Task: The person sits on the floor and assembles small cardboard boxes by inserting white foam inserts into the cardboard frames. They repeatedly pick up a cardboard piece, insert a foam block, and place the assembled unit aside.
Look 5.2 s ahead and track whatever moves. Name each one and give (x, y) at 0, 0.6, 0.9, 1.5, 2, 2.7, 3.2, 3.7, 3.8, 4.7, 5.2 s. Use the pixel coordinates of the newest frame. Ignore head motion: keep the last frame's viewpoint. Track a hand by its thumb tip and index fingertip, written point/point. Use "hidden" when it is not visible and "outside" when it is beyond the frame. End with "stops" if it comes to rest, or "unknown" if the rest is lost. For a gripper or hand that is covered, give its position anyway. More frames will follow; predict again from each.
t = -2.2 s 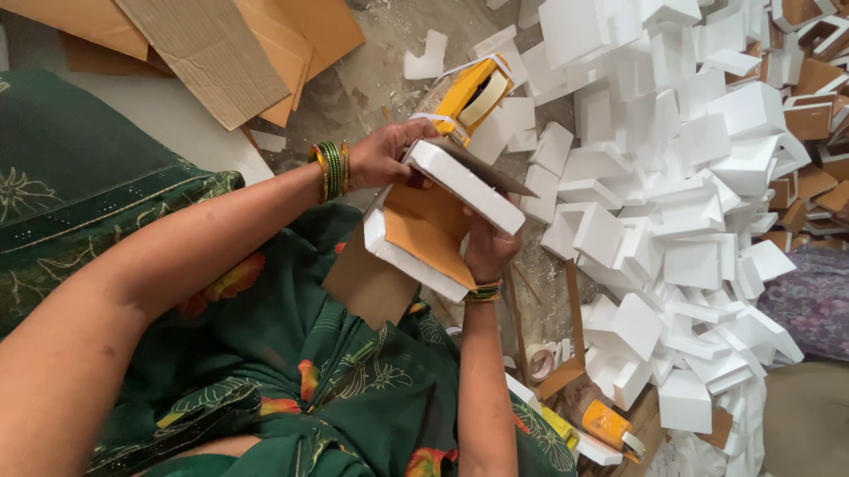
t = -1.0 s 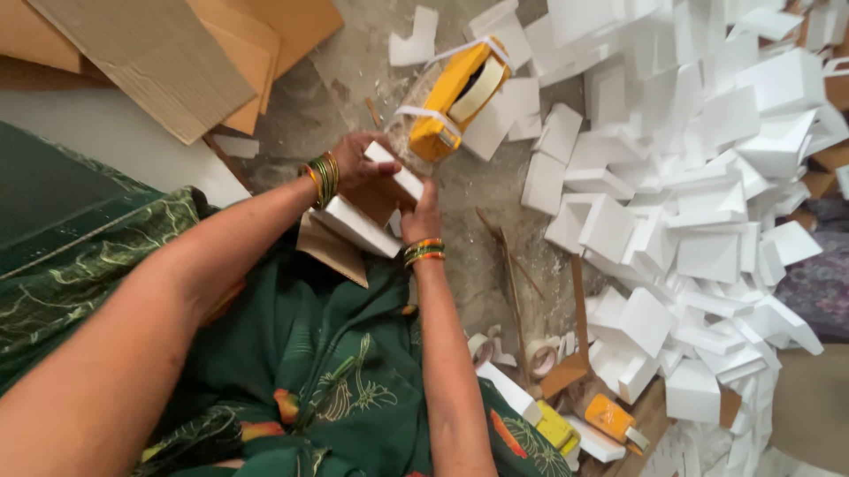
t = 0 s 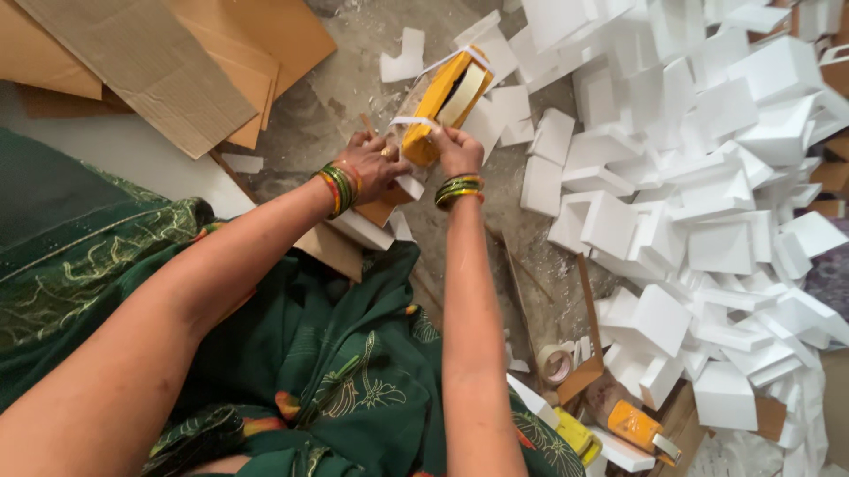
left hand: (392, 188)/(405, 175) (396, 195)/(396, 171) (388, 191)/(393, 159) (398, 202)/(387, 165) (400, 207)/(393, 169) (386, 203)/(401, 165) (376, 178)/(391, 168) (385, 183)/(399, 173) (384, 182)/(395, 169) (389, 198)/(394, 175) (384, 204)/(406, 173)
right hand: (439, 132)/(438, 134) (389, 213)/(390, 208) (385, 207)/(387, 206) (435, 207)/(442, 201) (416, 166)/(413, 168) (391, 201)/(399, 189) (438, 206)/(439, 196) (427, 166)/(419, 172) (389, 209)/(392, 205) (425, 156)/(421, 165) (407, 182)/(416, 189)

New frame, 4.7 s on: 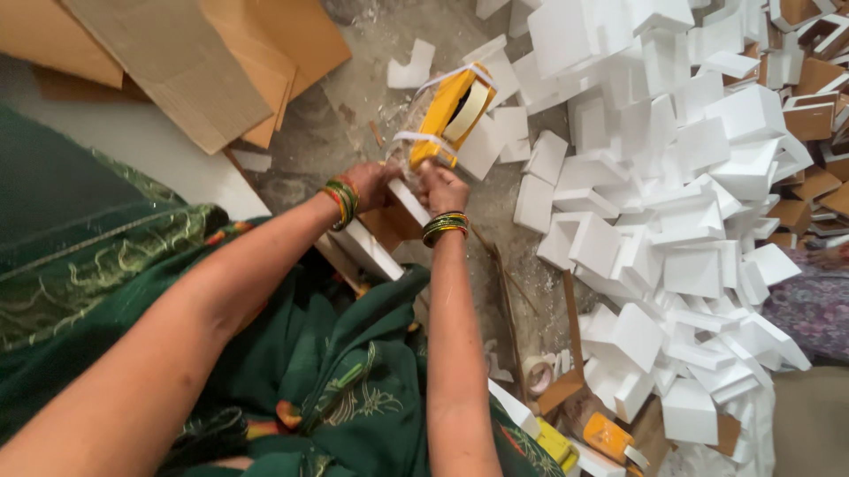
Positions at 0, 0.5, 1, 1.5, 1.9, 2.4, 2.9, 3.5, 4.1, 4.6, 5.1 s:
cardboard-covered U-shaped foam unit: (387, 225) (380, 227) (379, 228) (389, 210) (391, 252) (422, 202) (389, 236) (373, 200) (368, 208) stops
left hand: (390, 203)/(396, 181) (385, 209)/(409, 180) (381, 216)/(388, 190) (385, 191)/(387, 155) (411, 210)/(411, 196) (370, 186)/(370, 81) (382, 210)/(398, 162) (391, 170)/(386, 148) (390, 191)/(397, 177) (387, 200)/(392, 179) (383, 202)/(390, 185)
right hand: (428, 164)/(423, 172) (405, 188)/(413, 195) (420, 189)/(424, 176) (409, 210)/(437, 185) (406, 220)/(436, 176) (435, 222)/(446, 206) (415, 222)/(434, 204) (398, 201)/(421, 175) (440, 182)/(439, 174) (401, 211)/(402, 210) (434, 190)/(439, 186)

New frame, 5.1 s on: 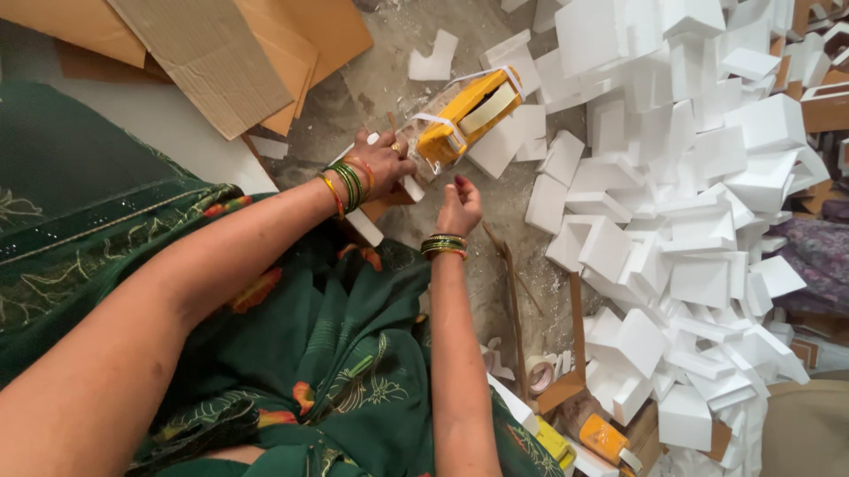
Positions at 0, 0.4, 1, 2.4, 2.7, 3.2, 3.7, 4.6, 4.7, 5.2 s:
left hand: (397, 192)/(405, 175) (398, 198)/(403, 174) (397, 193)/(404, 173) (397, 198)/(402, 174) (397, 196)/(404, 172) (398, 199)/(410, 174) (405, 208)/(406, 168) (390, 196)/(406, 158) (384, 200)/(407, 159) (377, 165)/(389, 146)
right hand: (447, 184)/(452, 180) (436, 175)/(434, 186) (425, 204)/(415, 210) (451, 197)/(446, 196) (412, 219)/(407, 215) (389, 206)/(384, 206) (446, 169)/(437, 172) (392, 202)/(407, 196) (392, 199)/(409, 193) (396, 206)/(417, 195)

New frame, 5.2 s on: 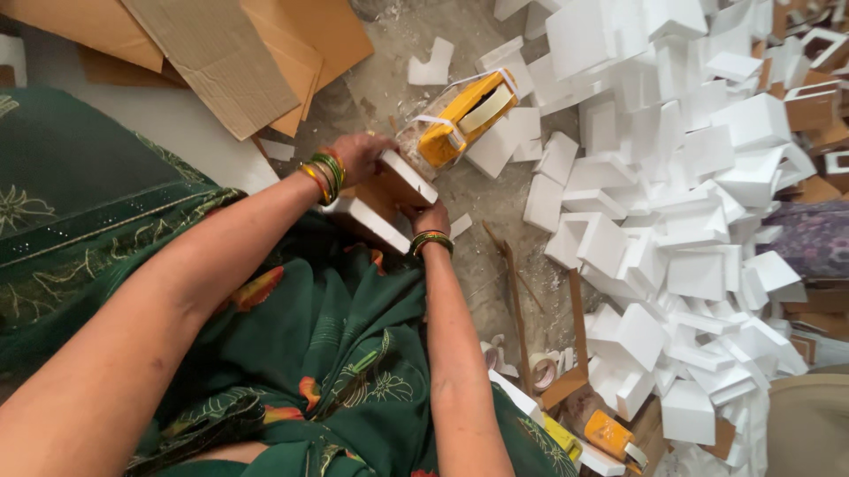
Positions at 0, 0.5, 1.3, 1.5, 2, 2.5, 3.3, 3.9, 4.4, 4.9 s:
cardboard-covered U-shaped foam unit: (385, 200) (398, 213) (391, 214) (392, 214) (387, 214) (384, 229) (383, 220) (387, 218) (386, 218) (383, 210)
left hand: (382, 167)/(394, 149) (398, 183)/(413, 168) (395, 184)/(412, 168) (396, 193)/(411, 174) (399, 194)/(410, 174) (395, 196)/(412, 162) (372, 198)/(382, 175) (407, 201)/(419, 190) (410, 214)/(422, 182) (414, 206)/(415, 178)
right hand: (401, 207)/(421, 197) (471, 191)/(466, 189) (395, 209)/(393, 209) (387, 207)/(387, 209) (407, 199)/(404, 200) (411, 185)/(415, 189) (479, 162)/(471, 166) (449, 181)/(449, 181) (411, 219)/(411, 218) (431, 216)/(435, 215)

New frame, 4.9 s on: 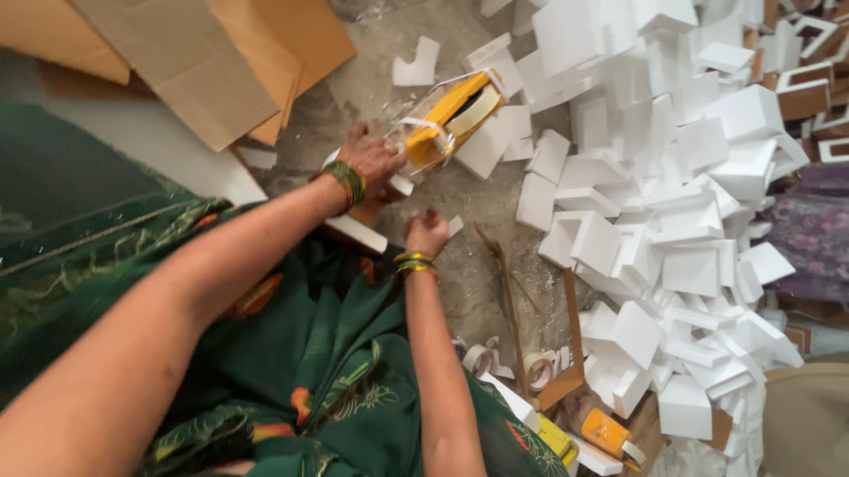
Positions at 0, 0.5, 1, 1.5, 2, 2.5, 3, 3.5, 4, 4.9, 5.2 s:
cardboard-covered U-shaped foam unit: (365, 208) (365, 219) (364, 219) (359, 210) (367, 158) (370, 177) (387, 186) (394, 187) (374, 204) (381, 267) (361, 292)
left hand: (396, 202)/(396, 174) (388, 208)/(393, 177) (386, 195)/(394, 186) (355, 188)/(383, 127) (338, 160)/(332, 132) (348, 174)/(330, 133) (360, 187)/(340, 154) (358, 194)/(351, 173) (337, 215)/(316, 174) (333, 260)/(362, 216) (334, 313)/(372, 339)
right hand: (416, 210)/(420, 209) (412, 167)/(414, 174) (400, 203)/(398, 198) (369, 209)/(380, 192) (451, 138)/(456, 124) (423, 161)/(419, 159) (338, 234)/(336, 227) (393, 212)/(395, 198) (431, 179)/(412, 177) (433, 178)/(414, 178) (424, 271)/(422, 242)

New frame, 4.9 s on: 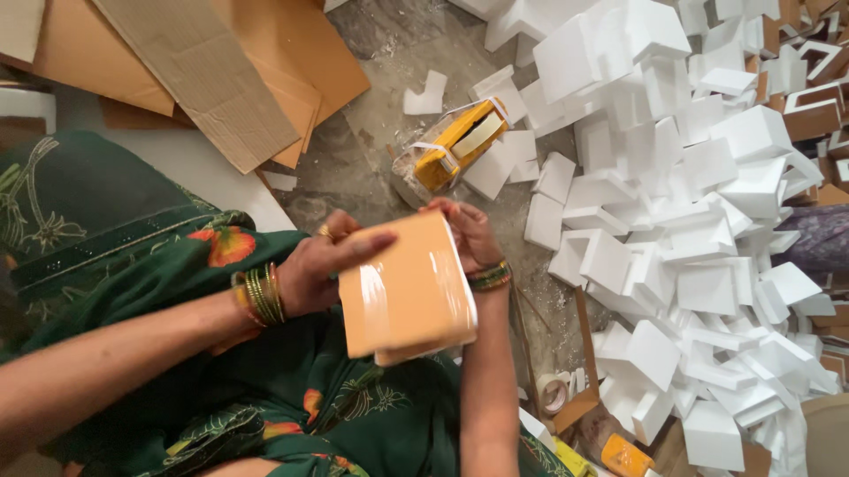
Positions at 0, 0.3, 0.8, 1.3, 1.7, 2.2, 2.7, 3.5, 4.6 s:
cardboard-covered U-shaped foam unit: (405, 286) (387, 304) (378, 336) hidden hidden hidden hidden hidden hidden
long tan cardboard strip: (204, 77) (204, 77) (204, 77) (204, 77) (221, 87) (291, 123) (370, 164) (292, 60) (379, 200)
white U-shaped foam insert: (589, 260) (589, 260) (589, 260) (589, 260) (589, 260) (589, 260) (616, 263) (368, 205) (373, 219)
short brown cardboard strip: (524, 344) hidden hidden hidden hidden (545, 311) (555, 341) (484, 335) (484, 335)
left hand: (361, 278)/(389, 237) (363, 320)/(397, 344) (367, 312)/(398, 349) (290, 169)/(306, 91) (282, 178)/(289, 110) (235, 79)/(246, 73) (278, 134)/(289, 120) (225, 58)/(227, 53) (357, 197)/(352, 188)
right hand: (453, 206)/(436, 207) (444, 288)/(442, 262) (413, 264)/(411, 229) (473, 290)/(463, 289) (433, 313)/(438, 296) (521, 291)/(530, 280) (603, 282)/(618, 284) (402, 198)/(414, 168) (382, 214)/(384, 221)

